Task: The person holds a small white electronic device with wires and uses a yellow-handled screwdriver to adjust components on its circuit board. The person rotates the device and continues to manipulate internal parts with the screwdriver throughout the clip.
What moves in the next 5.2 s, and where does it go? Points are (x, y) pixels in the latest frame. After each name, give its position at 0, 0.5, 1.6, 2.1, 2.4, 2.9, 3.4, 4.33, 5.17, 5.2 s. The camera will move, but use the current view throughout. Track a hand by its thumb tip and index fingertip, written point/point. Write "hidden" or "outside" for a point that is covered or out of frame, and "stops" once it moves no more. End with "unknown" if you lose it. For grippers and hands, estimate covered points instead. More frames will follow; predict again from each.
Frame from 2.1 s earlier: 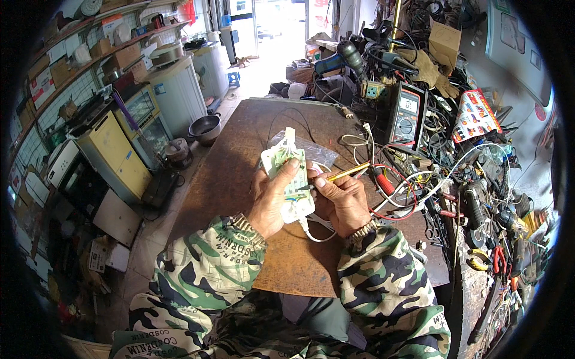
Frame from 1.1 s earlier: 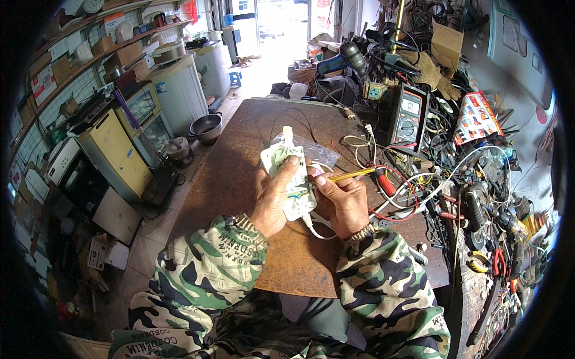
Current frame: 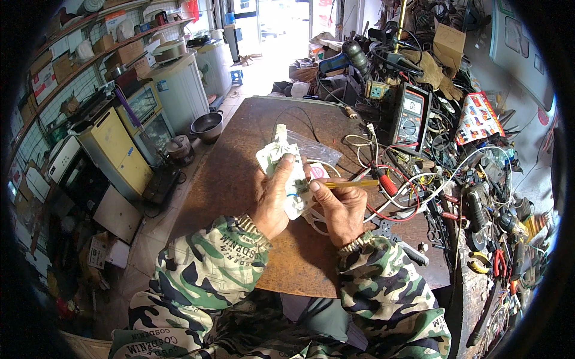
white electronic device with exposed circuit board and cord: (287, 179) (291, 181) (293, 182) (292, 179) (294, 180) stops
left hand: (290, 157)/(301, 157) (295, 157)/(307, 159) (299, 160)/(309, 161) (296, 156)/(307, 158) (292, 153)/(309, 159) (293, 154)/(308, 159) (291, 153)/(309, 160) (274, 146)/(310, 162) stops
right hand: (314, 185)/(312, 186) (317, 182)/(315, 175) (319, 183)/(317, 179) (323, 181)/(321, 175) (318, 185)/(316, 179) (315, 185)/(316, 180) (316, 186)/(315, 180) (331, 175)/(326, 176) stops

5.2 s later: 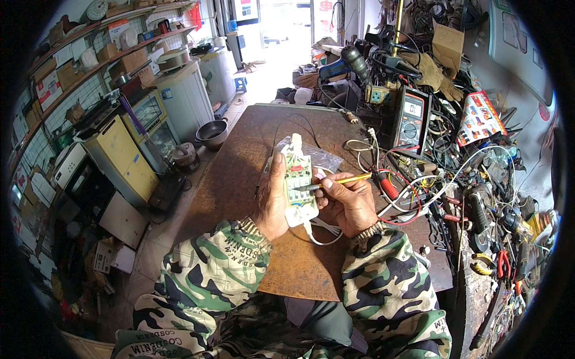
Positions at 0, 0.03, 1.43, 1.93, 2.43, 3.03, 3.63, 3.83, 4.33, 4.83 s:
right hand: (327, 181)/(323, 182) (328, 181)/(323, 182) (318, 188)/(319, 190) (314, 191)/(315, 193) (318, 187)/(319, 189) (317, 187)/(316, 189) (319, 187)/(315, 185) (320, 183)/(316, 187) (330, 178)/(329, 184) (329, 178)/(328, 183)

